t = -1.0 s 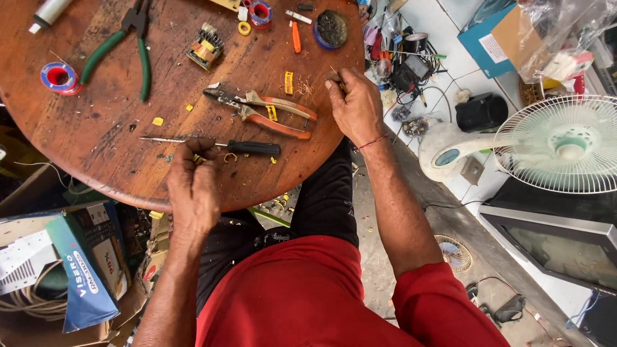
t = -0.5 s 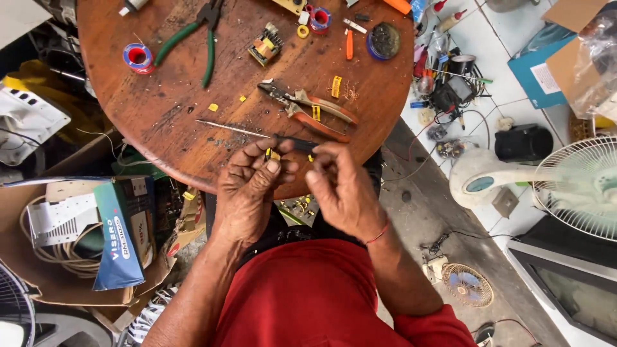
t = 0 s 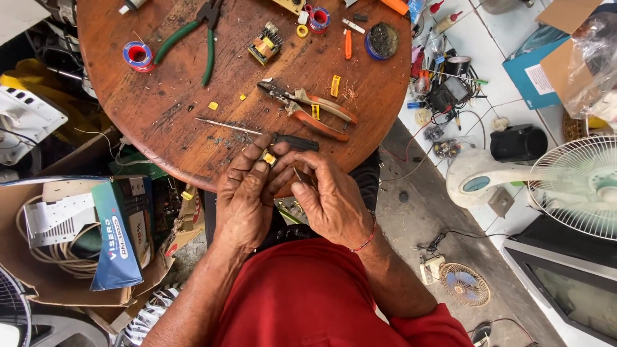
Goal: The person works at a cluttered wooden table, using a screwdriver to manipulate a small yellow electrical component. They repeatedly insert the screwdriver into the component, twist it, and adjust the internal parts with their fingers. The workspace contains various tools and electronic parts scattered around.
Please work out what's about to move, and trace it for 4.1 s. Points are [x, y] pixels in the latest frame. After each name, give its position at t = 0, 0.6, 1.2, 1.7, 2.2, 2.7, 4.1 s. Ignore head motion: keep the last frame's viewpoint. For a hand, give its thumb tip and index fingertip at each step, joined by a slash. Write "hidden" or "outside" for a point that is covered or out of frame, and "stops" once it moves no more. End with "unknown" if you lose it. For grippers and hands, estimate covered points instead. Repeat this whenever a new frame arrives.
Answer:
small yellow electrical component: [269, 158] [279, 161] [280, 164] [278, 164] [282, 160] [277, 156] [271, 149]
left hand: [264, 165]/[270, 138] [277, 167]/[277, 145] [288, 170]/[282, 151] [277, 171]/[270, 156] [274, 164]/[280, 145] [269, 162]/[274, 141] [270, 156]/[260, 145]
right hand: [292, 180]/[291, 151] [293, 181]/[290, 153] [289, 186]/[286, 162] [294, 178]/[288, 157] [306, 166]/[294, 146] [308, 173]/[300, 155] [357, 99]/[355, 90]

